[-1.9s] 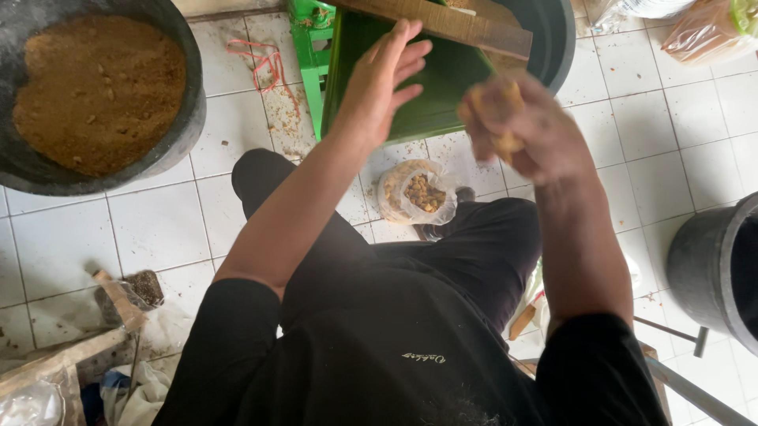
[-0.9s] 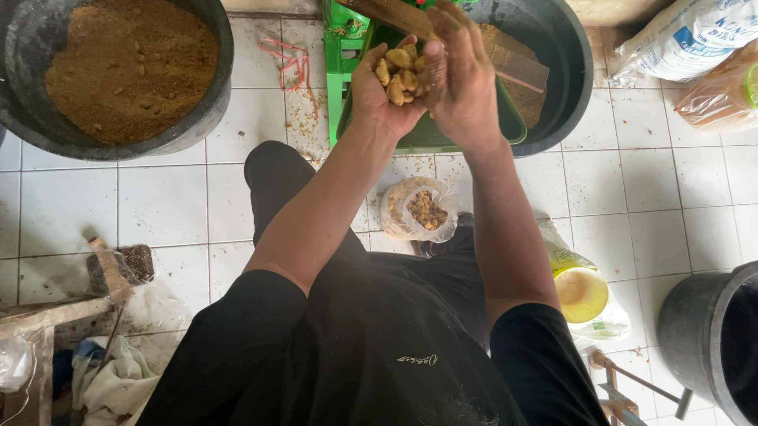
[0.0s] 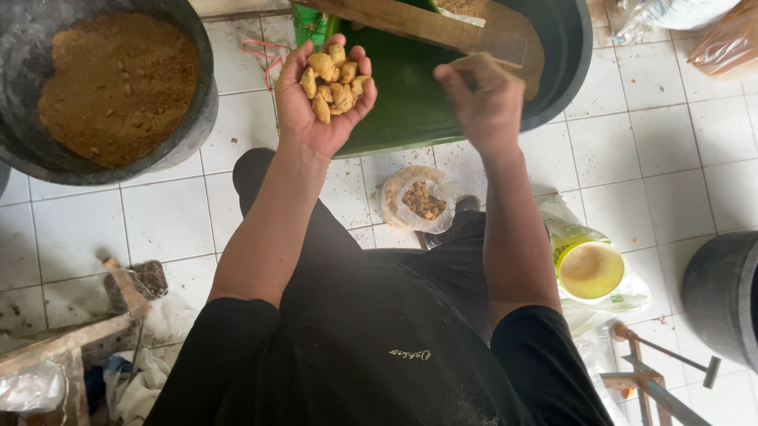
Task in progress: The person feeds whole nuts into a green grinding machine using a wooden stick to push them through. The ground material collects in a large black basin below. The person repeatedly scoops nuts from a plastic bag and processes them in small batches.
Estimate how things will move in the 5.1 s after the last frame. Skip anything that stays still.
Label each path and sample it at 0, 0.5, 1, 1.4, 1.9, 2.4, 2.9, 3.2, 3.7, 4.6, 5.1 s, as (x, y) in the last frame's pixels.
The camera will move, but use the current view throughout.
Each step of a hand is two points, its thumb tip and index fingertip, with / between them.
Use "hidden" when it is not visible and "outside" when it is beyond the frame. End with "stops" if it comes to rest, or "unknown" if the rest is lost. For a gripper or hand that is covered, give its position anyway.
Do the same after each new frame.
flat wooden stick: (410, 21) (410, 21) (430, 34) (512, 103) (463, 92) (440, 84) (475, 80) (470, 76) (442, 40) (431, 86) (489, 115)
handful of yellowish nuts: (332, 82) (337, 79) (343, 81) (347, 83) (343, 79) (339, 78) (342, 82) (342, 79) (342, 77) (338, 86) (354, 80)
left hand: (308, 45)/(335, 42) (313, 41)/(339, 41) (318, 42)/(345, 40) (324, 44)/(352, 45) (317, 42)/(346, 41) (314, 42)/(344, 40) (318, 46)/(346, 41) (316, 46)/(344, 40) (315, 44)/(344, 43) (313, 47)/(342, 44) (340, 42)/(366, 46)
right hand: (446, 72)/(450, 73) (460, 70)/(459, 55) (483, 74)/(497, 50) (538, 145)/(570, 136) (481, 137)/(506, 137) (448, 138)/(475, 133) (488, 104)/(512, 108) (481, 97)/(508, 103) (463, 66)/(481, 62) (432, 128)/(450, 125) (504, 158)/(522, 164)

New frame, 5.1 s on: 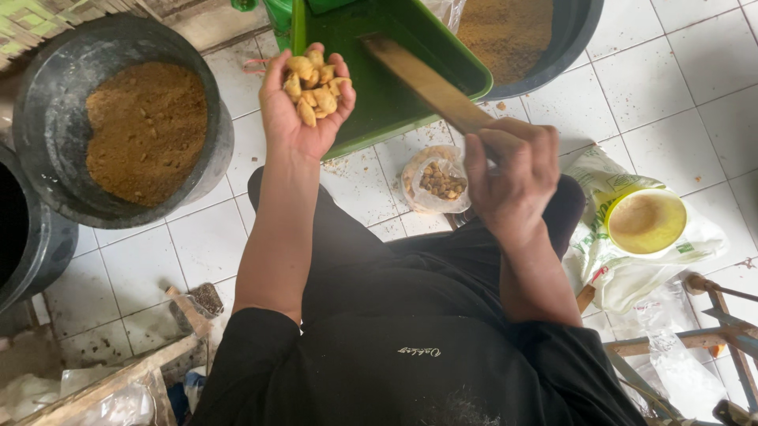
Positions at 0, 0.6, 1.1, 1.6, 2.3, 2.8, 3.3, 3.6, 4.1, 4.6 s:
flat wooden stick: (436, 91) (470, 98) (379, 54) (467, 104) (453, 90) (411, 67) (368, 61) (399, 86) (383, 61) (402, 89)
handful of yellowish nuts: (311, 85) (320, 79) (310, 91) (348, 78) (301, 89) (300, 91) (295, 88) (289, 89) stops
left hand: (287, 52)/(315, 48) (303, 44)/(330, 41) (290, 57)/(322, 52) (329, 41)/(353, 44) (278, 51)/(306, 48) (274, 50)/(302, 48) (270, 50)/(297, 47) (263, 51)/(290, 45) stops
right hand: (469, 132)/(486, 133) (517, 142)/(535, 149) (409, 100)/(414, 89) (518, 142)/(539, 144) (502, 148)/(527, 141) (455, 103)/(463, 94) (407, 124)/(409, 117) (442, 127)/(446, 125) (421, 115)/(417, 110) (463, 140)/(462, 143)

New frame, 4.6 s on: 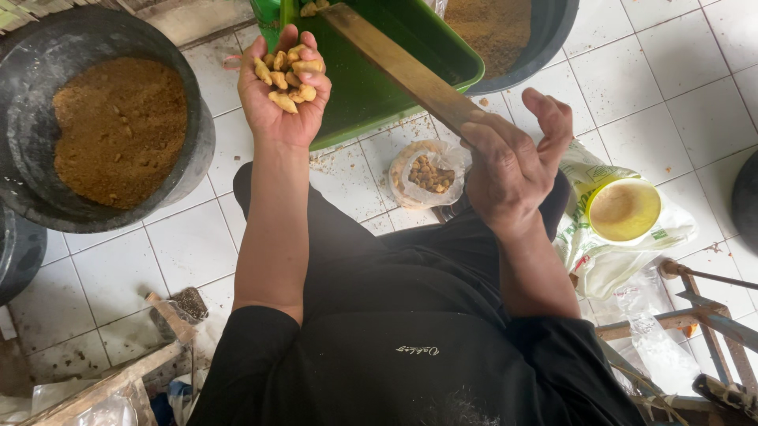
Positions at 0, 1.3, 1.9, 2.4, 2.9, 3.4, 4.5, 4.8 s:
flat wooden stick: (407, 71) (427, 66) (426, 63) (423, 75) (391, 55) (428, 57) hidden hidden
handful of yellowish nuts: (285, 78) (291, 77) (291, 78) (289, 77) (290, 76) (306, 82) (293, 93) (288, 89)
left hand: (259, 40)/(284, 31) (260, 39)/(289, 32) (261, 39)/(290, 32) (258, 41)/(286, 31) (260, 38)/(289, 29) (285, 36)/(313, 39) (257, 48)/(287, 45) (252, 46)/(284, 43)
right hand: (468, 122)/(468, 125) (482, 113)/(479, 114) (461, 92)/(464, 89) (477, 117)/(478, 119) (458, 107)/(446, 104) (496, 106)/(490, 106) (332, 49)/(312, 17) (344, 37)/(338, 14)

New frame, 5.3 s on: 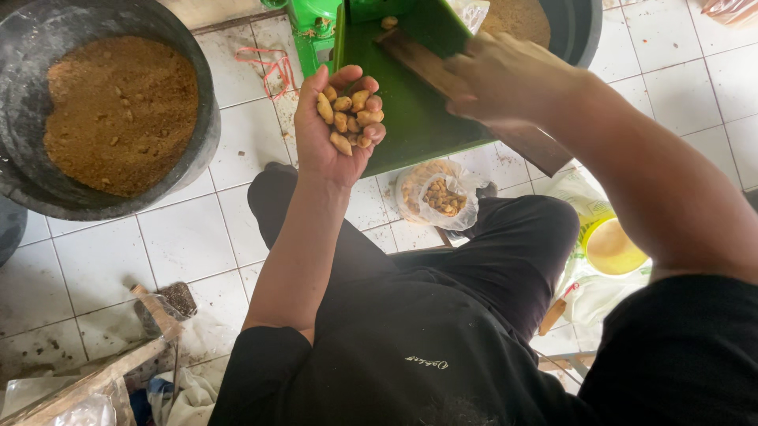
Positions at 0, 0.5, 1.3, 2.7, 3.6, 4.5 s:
flat wooden stick: (471, 99) (489, 104) (478, 98) (456, 112) (544, 130) (572, 167)
handful of yellowish nuts: (348, 117) (362, 118) (367, 114) (352, 111) (392, 109) (362, 109)
left hand: (318, 70)/(353, 74) (339, 67)/(371, 80) (348, 63)/(378, 77) (328, 61)/(357, 76) (357, 48)/(408, 84) (350, 73)/(376, 76)
right hand: (457, 110)/(456, 68) (538, 162)/(543, 146) (494, 148)/(511, 142) (466, 156)/(483, 154) (589, 183)/(601, 191) (618, 217)/(636, 227)

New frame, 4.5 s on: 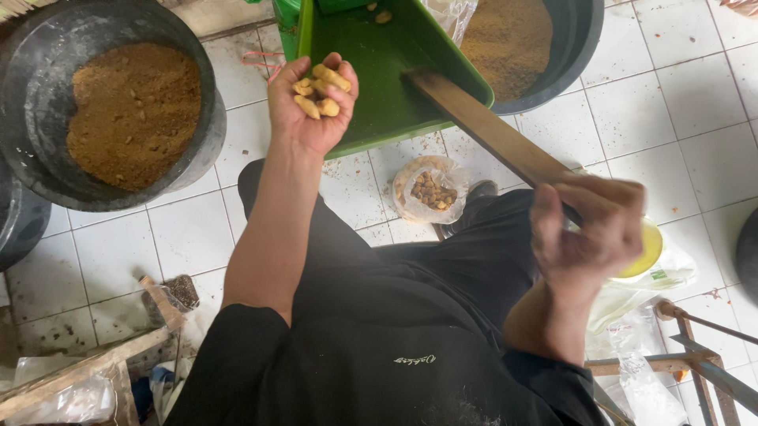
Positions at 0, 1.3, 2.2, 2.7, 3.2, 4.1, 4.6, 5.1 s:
flat wooden stick: (500, 136) (500, 128) (482, 116) (423, 84) (433, 97) (463, 95) (385, 65) (383, 72)
handful of yellowish nuts: (320, 91) (337, 99) (332, 100) stops
left hand: (308, 57)/(330, 59) (335, 59)/(355, 55) (322, 54)/(345, 52) (326, 56)/(348, 63) (326, 54)/(347, 66) (327, 51)/(344, 56) (334, 63)/(344, 61) (330, 50)/(341, 69)
right hand: (543, 184)/(562, 194) (548, 172)/(583, 179) (532, 170)/(554, 172) (455, 124)/(468, 125) (475, 135)/(486, 141) (512, 145)/(534, 142) (418, 122)/(434, 107) (418, 130)/(431, 118)

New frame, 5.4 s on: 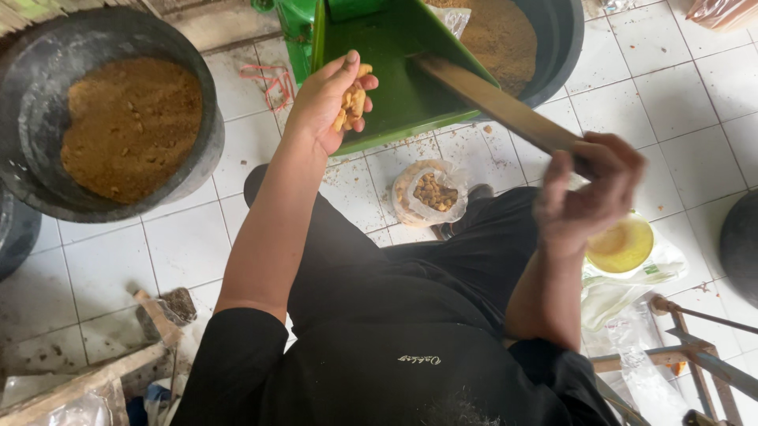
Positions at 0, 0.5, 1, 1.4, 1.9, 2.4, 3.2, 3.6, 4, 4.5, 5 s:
flat wooden stick: (507, 111) (507, 118) (556, 95) (536, 75) (519, 92) (524, 110) (522, 41) (376, 66) (354, 57) (378, 50) (385, 49)
left hand: (351, 53)/(366, 68) (334, 64)/(343, 51) (360, 82)/(370, 80) (359, 79)/(366, 77) (367, 83)/(372, 83) (367, 71)/(364, 80) (361, 85)/(362, 86) (368, 81)/(368, 85) (382, 90)/(381, 91) (387, 93)/(380, 81) (381, 92)/(374, 79)
right hand: (557, 152)/(577, 150) (567, 158)/(587, 160) (683, 160)/(668, 164) (558, 148)/(543, 146) (516, 148)/(512, 141) (520, 143)/(515, 137) (533, 139)/(542, 120) (428, 93)/(436, 60) (416, 86)/(408, 44) (406, 83)/(405, 30) (400, 76)/(404, 26)

